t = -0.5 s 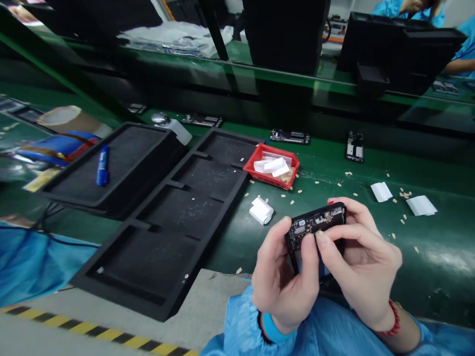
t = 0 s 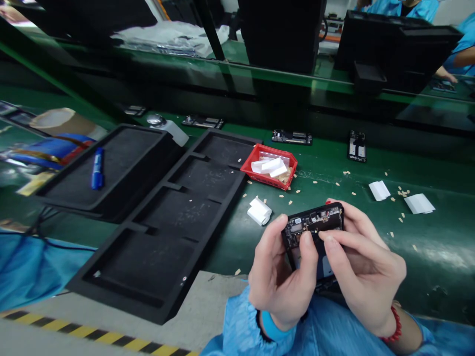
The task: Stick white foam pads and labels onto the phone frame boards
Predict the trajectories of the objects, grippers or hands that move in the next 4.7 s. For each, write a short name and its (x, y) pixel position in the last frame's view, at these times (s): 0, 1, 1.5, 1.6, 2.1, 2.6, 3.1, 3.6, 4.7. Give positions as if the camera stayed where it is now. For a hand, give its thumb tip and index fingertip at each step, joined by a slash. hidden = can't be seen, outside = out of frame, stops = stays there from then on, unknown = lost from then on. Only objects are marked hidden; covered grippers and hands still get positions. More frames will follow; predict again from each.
black phone frame board: (315, 243) (349, 139) (356, 140) stops
black phone frame board: (292, 137) (292, 137) (293, 126) (292, 138) (322, 250) hidden hidden (244, 261) (293, 255)
left hand: (302, 234)/(281, 216) (278, 184)/(274, 174) (280, 179)/(286, 177) (280, 177)/(276, 169) (304, 211)/(309, 209) (302, 211)/(313, 211) (289, 211)/(299, 209) (236, 226)/(240, 215) (275, 242)/(268, 236)
right hand: (324, 242)/(321, 241) (333, 137)/(338, 131) (306, 139)/(310, 131) (304, 163)/(313, 145) (319, 203)/(317, 207) (312, 203)/(308, 201) (303, 206)/(302, 210) (258, 156)/(261, 154) (298, 234)/(294, 243)

